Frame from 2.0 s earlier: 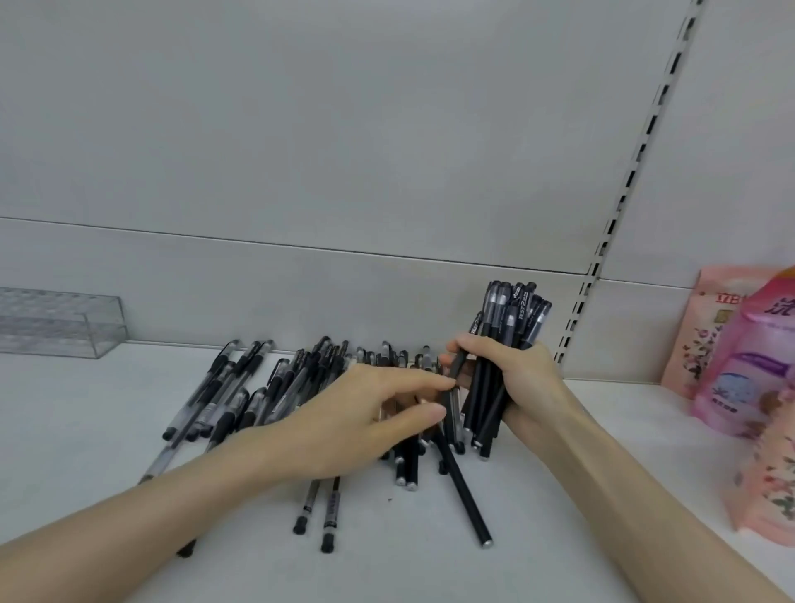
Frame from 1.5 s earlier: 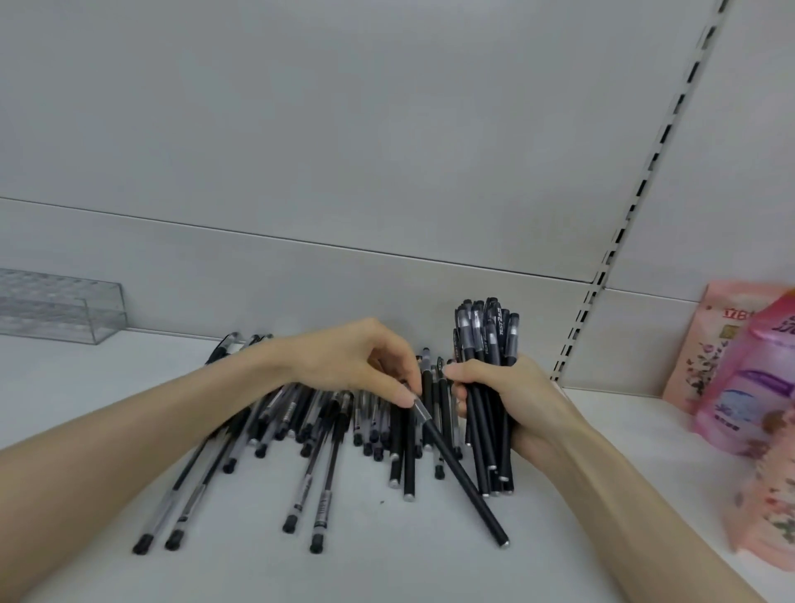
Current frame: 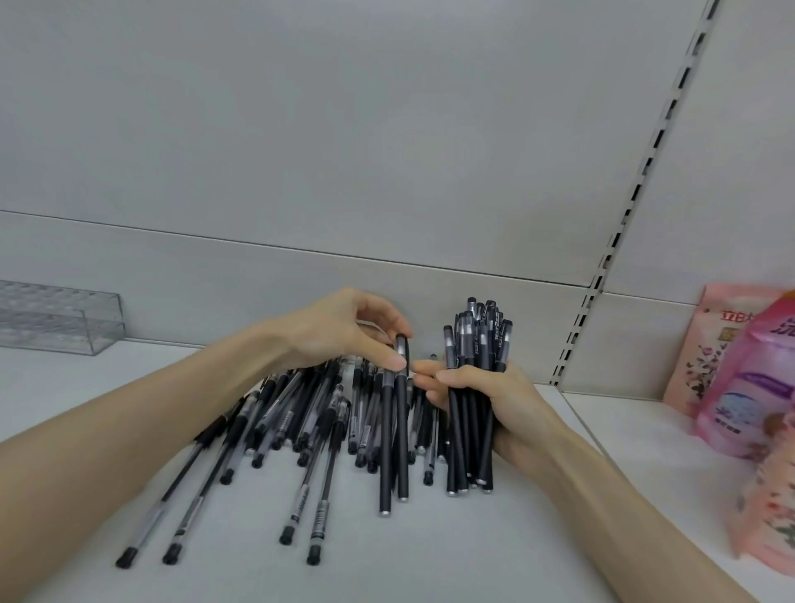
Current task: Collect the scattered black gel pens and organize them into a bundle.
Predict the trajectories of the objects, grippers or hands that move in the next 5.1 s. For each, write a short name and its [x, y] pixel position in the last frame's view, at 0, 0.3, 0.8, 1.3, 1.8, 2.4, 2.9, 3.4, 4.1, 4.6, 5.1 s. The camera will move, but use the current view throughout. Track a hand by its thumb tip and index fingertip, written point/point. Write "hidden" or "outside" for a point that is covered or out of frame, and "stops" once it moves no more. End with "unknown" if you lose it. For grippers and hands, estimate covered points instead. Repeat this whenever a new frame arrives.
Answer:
bundle of black gel pens: [475, 395] [476, 390] [526, 355] [507, 371] [502, 375] [493, 378] [495, 379] [521, 373] [515, 378] [478, 378] [432, 394]
pair of black gel pens: [394, 429] [436, 403] hidden hidden hidden hidden hidden hidden hidden hidden hidden
black gel pen: hidden [401, 440] [401, 440] [401, 440] [401, 440] [401, 440] [405, 420] hidden hidden hidden hidden
black gel pen: hidden hidden [451, 416] [451, 416] [451, 416] [451, 416] [451, 416] [451, 416] [442, 420] [454, 392] hidden
left hand: [402, 366]/[412, 338] [440, 323]/[448, 304] [437, 411]/[437, 353] [439, 413]/[434, 374] [427, 371]/[430, 331] [427, 423]/[415, 375] [421, 399]/[420, 352] [454, 384]/[454, 345] [459, 427]/[460, 375] [453, 331]/[449, 291] [478, 376]/[478, 291]
right hand: [433, 376]/[419, 369] [434, 367]/[412, 355] [477, 360]/[489, 350] [462, 374]/[478, 379] [459, 377]/[461, 379] [454, 385]/[455, 365] [452, 385]/[453, 378] [472, 380]/[486, 370] [473, 385]/[481, 379] [431, 383]/[438, 355] [383, 417]/[381, 394]

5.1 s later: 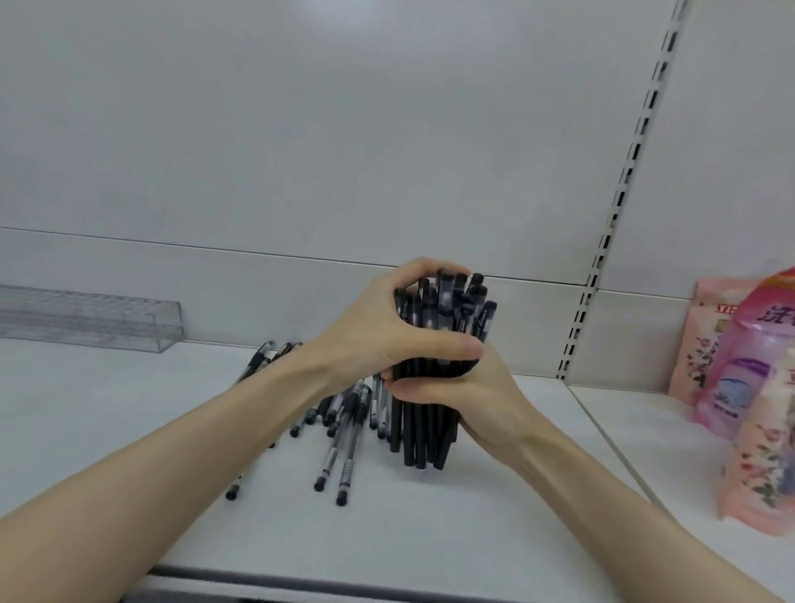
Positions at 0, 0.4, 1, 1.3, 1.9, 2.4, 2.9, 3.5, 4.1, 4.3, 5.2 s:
bundle of black gel pens: [435, 367] [407, 397] [158, 323] outside outside outside outside outside outside outside outside
left hand: [470, 349]/[470, 282] [449, 371]/[445, 310] [195, 254]/[211, 235] outside outside outside outside outside outside outside outside
right hand: [396, 387]/[394, 369] [373, 422]/[369, 398] [135, 348]/[140, 322] outside outside outside outside outside outside outside outside

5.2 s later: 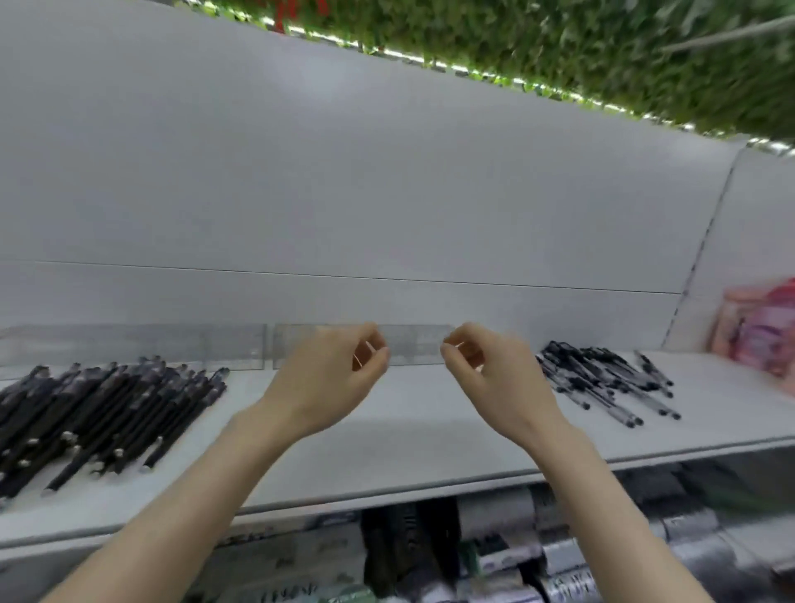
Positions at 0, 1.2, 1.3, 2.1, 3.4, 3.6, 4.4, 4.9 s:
black gel pen: hidden hidden hidden [606, 368] [649, 347] [647, 349] [666, 328] [669, 338]
left hand: [387, 345]/[385, 356] [597, 365]/[566, 346] [605, 363]/[575, 347] [594, 360]/[592, 366] [622, 366]/[598, 372] [614, 365]/[606, 376] [667, 377]/[645, 359] [661, 371]/[633, 350]
right hand: [445, 344]/[442, 350] [591, 357]/[571, 345] [598, 357]/[576, 346] [611, 355]/[586, 343] [637, 322]/[629, 334] [634, 324]/[628, 335] [657, 305]/[646, 311] [655, 319]/[644, 319]

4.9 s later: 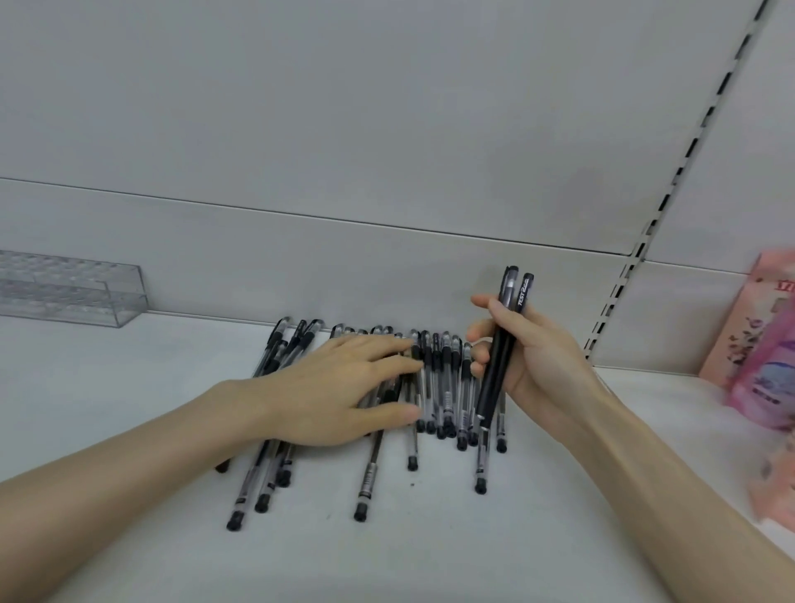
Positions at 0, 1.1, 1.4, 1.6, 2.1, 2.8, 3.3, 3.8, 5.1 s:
black gel pen: [497, 342] [474, 355] [447, 352] [429, 348] [401, 339] outside outside hidden hidden
black gel pen: [507, 349] [494, 363] [467, 364] [451, 359] [421, 345] outside outside hidden hidden
left hand: [420, 407]/[433, 351] [380, 435]/[398, 363] [313, 432]/[356, 331] [305, 456]/[354, 351] [315, 327]/[319, 331] outside outside outside outside
right hand: [484, 299]/[467, 296] [456, 308]/[434, 313] [433, 309]/[410, 316] [420, 300]/[402, 316] [395, 285]/[376, 310] outside outside outside outside

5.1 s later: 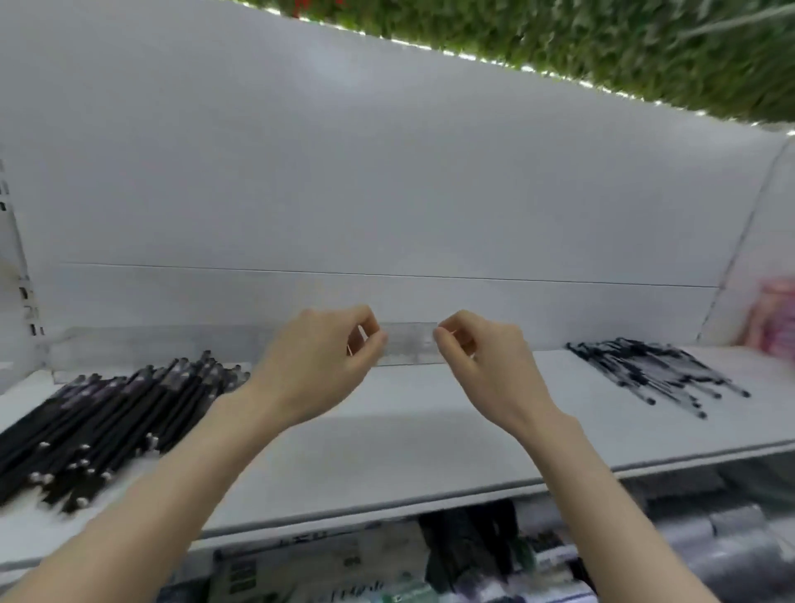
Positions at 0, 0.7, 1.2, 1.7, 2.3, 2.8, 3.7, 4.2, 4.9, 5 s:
bunch of clear-barrel gel pens: hidden [662, 367] [634, 379] [638, 375] [681, 315] [702, 313] [674, 324] [668, 333] [690, 319] [704, 318]
clear-barrel gel pen with black grip: hidden hidden hidden hidden [669, 380] [724, 417] stops
left hand: [385, 328]/[377, 345] [658, 360]/[641, 357] [657, 364]/[595, 343] [642, 364]/[639, 359] [686, 307]/[693, 304] [706, 315]/[710, 318] [683, 323]/[679, 329] [682, 342]/[683, 332] [702, 339]/[690, 343] [720, 338]/[701, 335]
right hand: [439, 326]/[436, 340] [679, 345]/[672, 354] [636, 341]/[618, 336] [638, 344]/[614, 338] [701, 292]/[655, 286] [708, 278]/[671, 287] [671, 294]/[654, 282] [657, 317]/[640, 315] [680, 301]/[666, 306] [687, 293]/[693, 304]

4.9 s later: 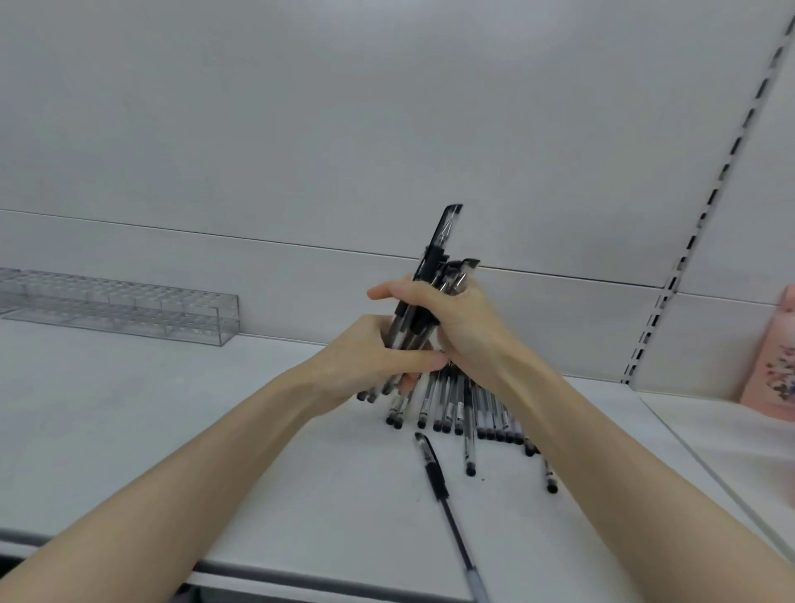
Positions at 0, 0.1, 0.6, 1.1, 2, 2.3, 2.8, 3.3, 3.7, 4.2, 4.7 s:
bunch of clear-barrel gel pens: [416, 323] [435, 323] [511, 378] [521, 396] [470, 371] [450, 372] [337, 319] outside outside outside outside
clear-barrel gel pen with black grip: [450, 517] [450, 517] [450, 517] [444, 523] [440, 371] hidden hidden hidden hidden hidden hidden
left hand: [448, 364]/[426, 366] [467, 367]/[454, 356] [469, 472]/[435, 407] [458, 489]/[428, 422] [417, 297]/[420, 280] [443, 425]/[427, 392] [378, 365]/[367, 377] [55, 347]/[44, 357] [12, 356]/[5, 361] outside/[51, 328] [79, 267]/[86, 278]
right hand: [385, 286]/[381, 295] [405, 274]/[405, 295] [463, 331]/[475, 325] [458, 333]/[481, 343] [418, 315]/[418, 317] [403, 343]/[415, 325] [323, 266]/[330, 282] [35, 275]/[111, 291] [33, 295]/[82, 328] [53, 338]/[87, 339] [142, 272]/[166, 270]

